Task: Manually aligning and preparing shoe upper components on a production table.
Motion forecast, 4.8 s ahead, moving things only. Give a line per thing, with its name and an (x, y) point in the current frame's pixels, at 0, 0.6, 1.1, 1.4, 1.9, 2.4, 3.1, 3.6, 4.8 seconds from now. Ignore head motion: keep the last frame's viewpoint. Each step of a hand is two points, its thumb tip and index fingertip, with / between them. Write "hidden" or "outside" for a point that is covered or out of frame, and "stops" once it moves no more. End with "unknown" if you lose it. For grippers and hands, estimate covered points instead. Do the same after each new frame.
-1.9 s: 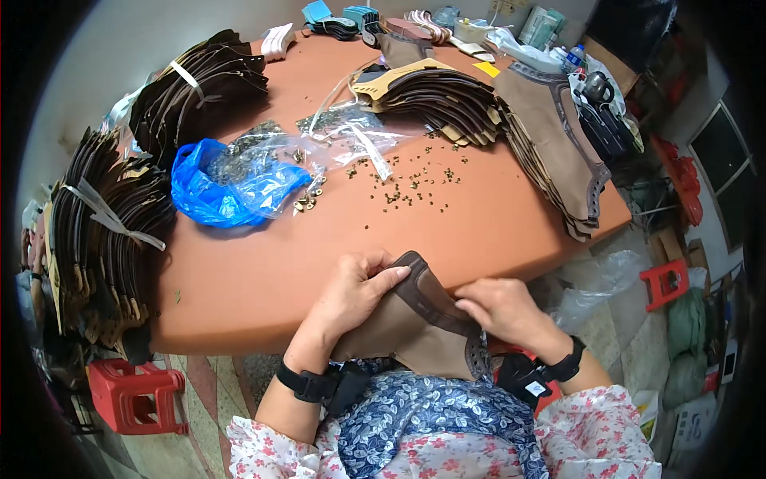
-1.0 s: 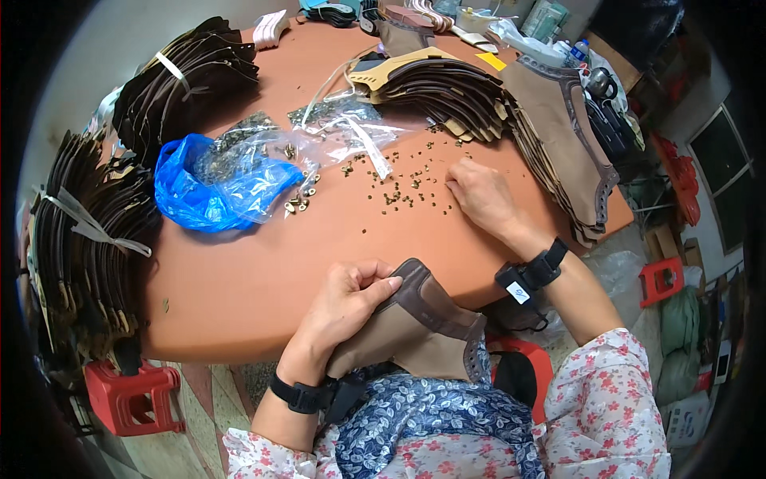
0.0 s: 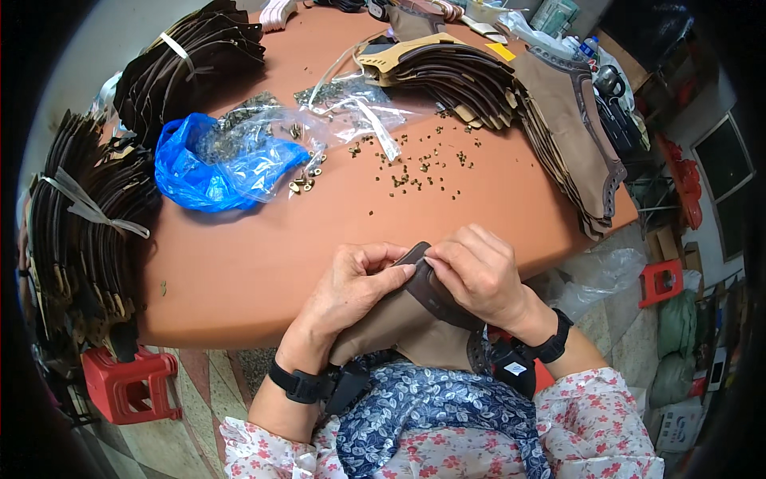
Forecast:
brown shoe upper with dark trim: (409, 321) (407, 321) (420, 317) (419, 315) (418, 317) (401, 325) (396, 324) (397, 324) (441, 310)
left hand: (410, 266)/(418, 260) (407, 266)/(418, 260) (406, 271)/(410, 268) (405, 269)/(410, 268) (408, 269)/(408, 275) (395, 278)/(403, 276) (400, 272)/(405, 276) (397, 272)/(404, 275) (343, 334)/(338, 296)
right hand: (437, 260)/(441, 255) (439, 278)/(427, 257) (479, 183)/(476, 179) (457, 167)/(458, 166) (448, 167)/(451, 165) (431, 276)/(430, 271) (427, 288)/(422, 269) (428, 288)/(414, 271) (506, 305)/(491, 278)

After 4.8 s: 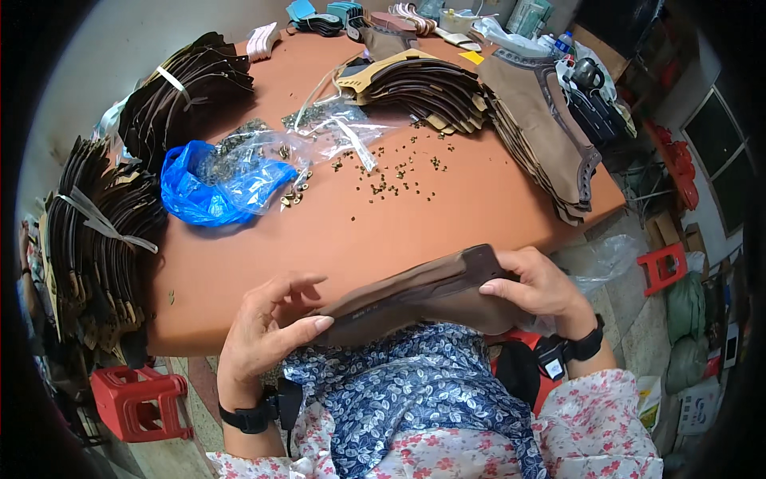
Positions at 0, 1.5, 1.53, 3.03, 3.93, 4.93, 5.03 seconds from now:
brown shoe upper with dark trim: (419, 299) (397, 279) (398, 279) (394, 281) (398, 279) (382, 295) (382, 296)
left hand: (330, 323)/(325, 291) (366, 252)/(371, 248) (367, 253)/(371, 248) (365, 252)/(369, 249) (365, 253)/(369, 248) (366, 256)/(376, 250) (366, 257)/(375, 252)
right hand: (484, 292)/(468, 269) (461, 179)/(465, 180) (461, 181)/(465, 181) (514, 224)/(517, 226) (458, 185)/(454, 185) (397, 252)/(399, 248) (393, 253)/(395, 249)

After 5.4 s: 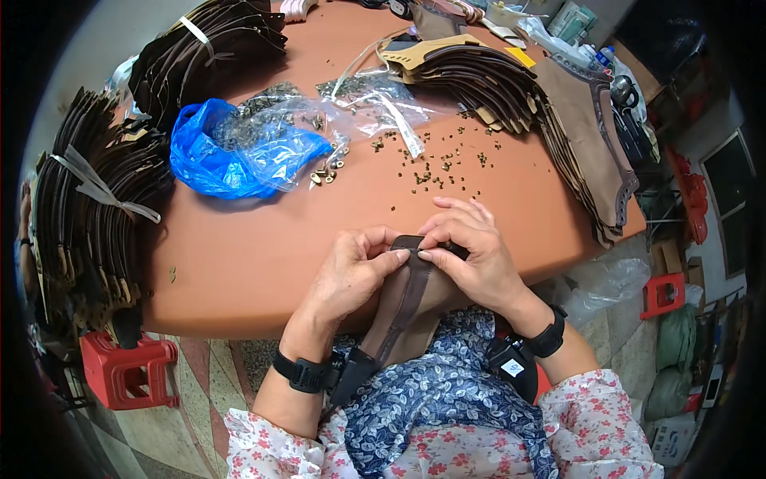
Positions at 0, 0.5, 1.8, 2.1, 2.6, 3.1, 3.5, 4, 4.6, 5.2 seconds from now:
left hand: (406, 253)/(414, 251) (406, 253)/(414, 251) (403, 252)/(411, 239) (402, 252)/(411, 238) (404, 251)/(410, 237) (401, 252)/(408, 236) (401, 254)/(411, 238) (396, 253)/(409, 242) (399, 250)/(401, 231) (395, 250)/(398, 233)
right hand: (428, 254)/(430, 249) (425, 254)/(426, 249) (428, 249)/(428, 233) (432, 246)/(434, 234) (427, 247)/(427, 243) (432, 248)/(434, 245) (427, 250)/(433, 244) (422, 248)/(425, 237) (423, 249)/(414, 241) (417, 248)/(419, 237)

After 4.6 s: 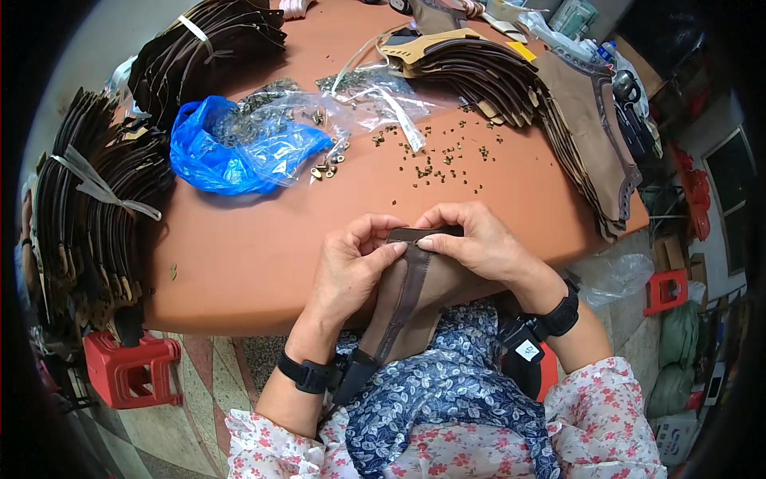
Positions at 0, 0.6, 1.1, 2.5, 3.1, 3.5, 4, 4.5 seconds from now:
brown shoe upper with dark trim: (415, 291) (415, 292) (429, 277) (432, 275) (432, 276) (433, 275) (419, 292) (411, 293)
small metal rivet: hidden hidden hidden (507, 192) (507, 193) (486, 207) (438, 239) (408, 241)
right hand: (424, 243)/(416, 236) (418, 242)/(421, 232) (509, 165)/(507, 161) (528, 191)/(526, 186) (514, 195)/(518, 194) (511, 193)/(516, 191) (452, 241)/(459, 234) (419, 244)/(424, 238)

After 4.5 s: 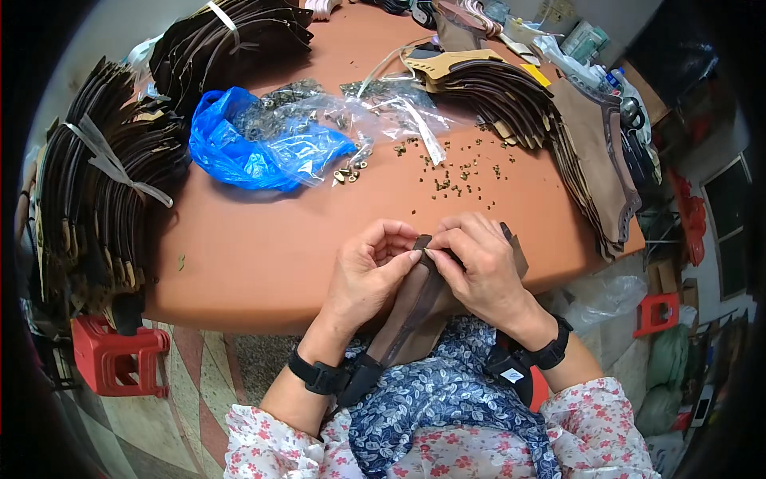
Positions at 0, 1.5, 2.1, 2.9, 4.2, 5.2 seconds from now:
brown shoe upper with dark trim: (425, 299) (428, 298) (437, 305) (583, 158) (595, 153) (595, 153)
brown shoe upper with tan lining: (458, 60) (458, 60) (458, 60) (458, 60) (454, 66) (427, 250)
left hand: (417, 255)/(416, 234) (414, 255)/(414, 238) (405, 251)/(407, 237) (398, 252)/(399, 246) (406, 259)/(403, 253) (377, 272)/(371, 219)
right hand: (436, 253)/(441, 247) (437, 247)/(430, 244) (443, 277)/(444, 265) (625, 191)/(633, 187) (512, 77)/(508, 70) (501, 282)/(495, 262)

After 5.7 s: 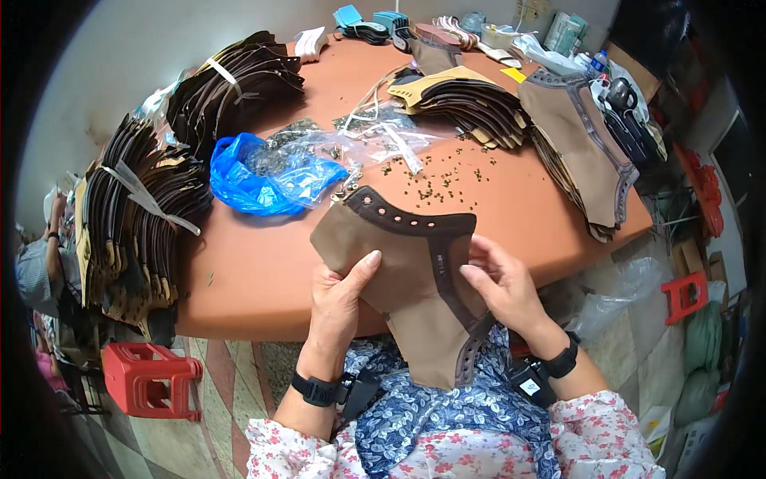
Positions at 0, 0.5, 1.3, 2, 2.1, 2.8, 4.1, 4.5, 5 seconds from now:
brown shoe upper with tan lining: (407, 278) (422, 304) (425, 318) (424, 311) (423, 312) (420, 311) (411, 312) (410, 311) (418, 313)
left hand: (376, 256)/(374, 236) (367, 271)/(353, 232) (411, 263)/(414, 267) (413, 262)/(414, 271) (414, 262)/(414, 271) (422, 268)/(425, 265) (416, 264)/(425, 263) (415, 265)/(424, 263) (413, 279)/(412, 283)
right hand: (465, 267)/(466, 241) (433, 266)/(422, 247) (487, 221)/(483, 216) (463, 181)/(465, 177) (463, 180)/(465, 177) (449, 254)/(454, 248) (439, 274)/(429, 258) (438, 279)/(430, 257) (441, 257)/(437, 259)

